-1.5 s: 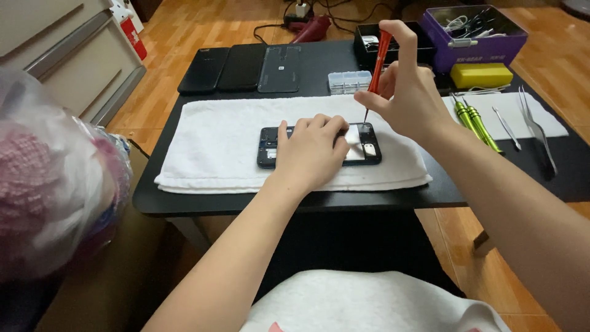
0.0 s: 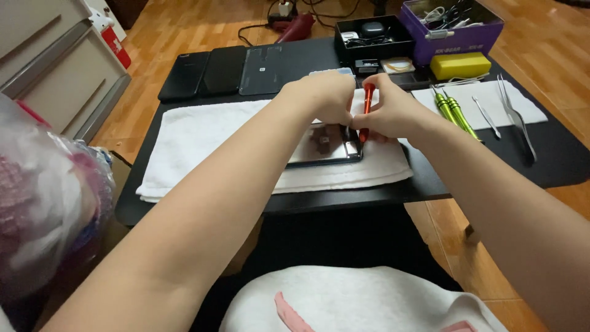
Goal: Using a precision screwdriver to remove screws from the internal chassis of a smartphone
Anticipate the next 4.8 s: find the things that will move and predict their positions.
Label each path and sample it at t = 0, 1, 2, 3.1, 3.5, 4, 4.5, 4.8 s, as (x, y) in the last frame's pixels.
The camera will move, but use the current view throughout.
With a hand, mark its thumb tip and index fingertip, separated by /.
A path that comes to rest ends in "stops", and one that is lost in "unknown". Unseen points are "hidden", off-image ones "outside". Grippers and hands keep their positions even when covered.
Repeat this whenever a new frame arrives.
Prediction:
left hand: (349, 124)/(344, 118) (347, 127)/(342, 119) (337, 90)/(331, 93) (313, 79)/(313, 79) (311, 77)/(310, 79) (314, 75)/(312, 77) (315, 82)/(316, 67) (312, 74)/(316, 74)

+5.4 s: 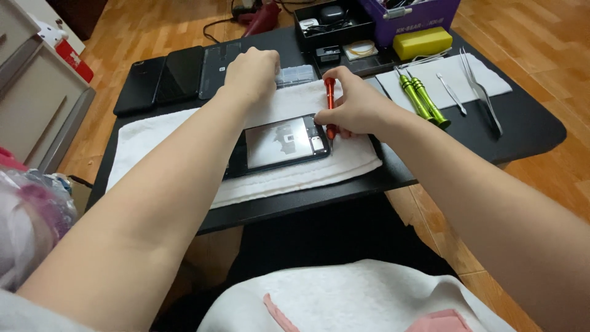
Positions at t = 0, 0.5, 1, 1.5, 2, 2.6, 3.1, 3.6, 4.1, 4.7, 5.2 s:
red precision screwdriver: (330, 107) (330, 108) (331, 107) (329, 109) (336, 124) (333, 124) (333, 124) (333, 124) (333, 124) (329, 118) (330, 102)
left hand: (261, 80)/(274, 74) (261, 79)/(276, 71) (293, 71)/(277, 75) (285, 70)/(276, 63) (286, 75)/(280, 69) (285, 75)/(284, 70) (284, 73)/(283, 66) (283, 70)/(281, 62) (284, 69)/(282, 62) (284, 72)/(290, 58) (283, 64)/(275, 38)
right hand: (316, 120)/(324, 81) (315, 120)/(323, 80) (315, 119)/(323, 80) (315, 121)/(322, 79) (327, 101)/(319, 85) (300, 90)/(305, 81) (296, 83)/(299, 50) (304, 88)/(299, 56) (306, 92)/(291, 63) (316, 117)/(327, 84) (324, 102)/(343, 115)

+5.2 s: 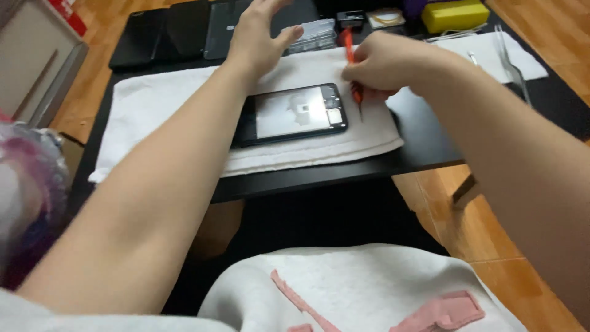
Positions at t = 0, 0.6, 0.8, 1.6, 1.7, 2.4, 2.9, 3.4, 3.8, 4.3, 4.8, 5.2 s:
red precision screwdriver: (353, 72) (347, 30) (343, 29) (336, 26) (334, 24) (326, 29) (324, 26) (312, 31) (316, 30) (324, 31) stops
left hand: (298, 29)/outside (312, 102)/(309, 91) stops
right hand: (344, 73)/(364, 89) (332, 34)/(341, 41) (328, 34)/(337, 43) (321, 39)/(331, 45) (319, 39)/(331, 45) (319, 41)/(323, 41) (313, 46)/outside (309, 48)/outside (312, 47)/outside (318, 52)/outside (317, 56)/outside (320, 57)/outside

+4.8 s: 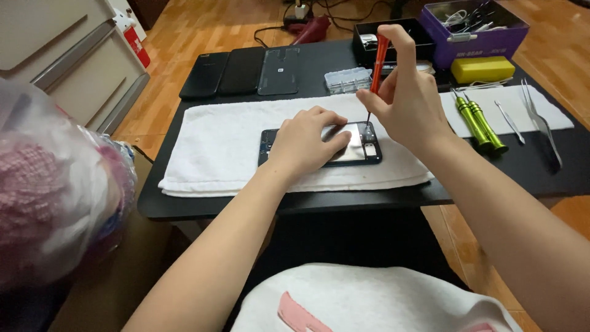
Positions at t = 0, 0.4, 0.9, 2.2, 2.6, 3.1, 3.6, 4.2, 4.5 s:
right hand: (361, 94)/(381, 31) (363, 95)/(375, 31) (351, 98)/(374, 30) (361, 95)/(380, 28) (365, 94)/(377, 29) (359, 95)/(371, 32) (360, 95)/(365, 32) (357, 94)/(368, 32) (361, 91)/(372, 30)

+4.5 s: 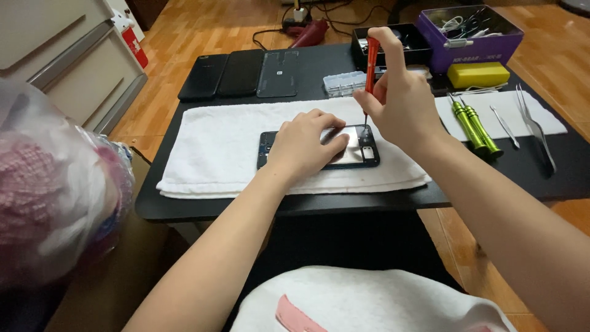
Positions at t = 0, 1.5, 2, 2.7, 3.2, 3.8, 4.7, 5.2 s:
right hand: (360, 94)/(371, 35) (360, 94)/(374, 33) (367, 94)/(380, 31) (360, 97)/(373, 32) (365, 94)/(383, 31) (357, 98)/(372, 40) (357, 97)/(374, 37) (361, 96)/(374, 36)

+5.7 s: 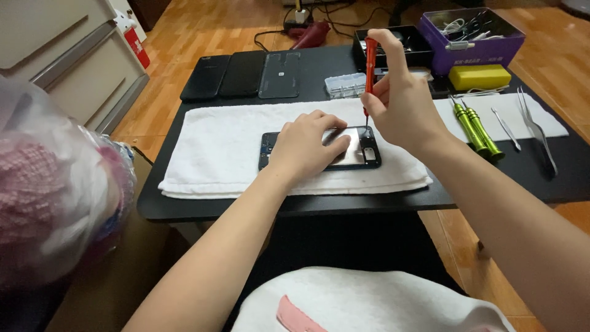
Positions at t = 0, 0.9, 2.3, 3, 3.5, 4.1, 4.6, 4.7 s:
right hand: (364, 99)/(371, 34) (364, 102)/(375, 33) (362, 99)/(376, 36) (365, 101)/(373, 36) (361, 99)/(375, 36) stops

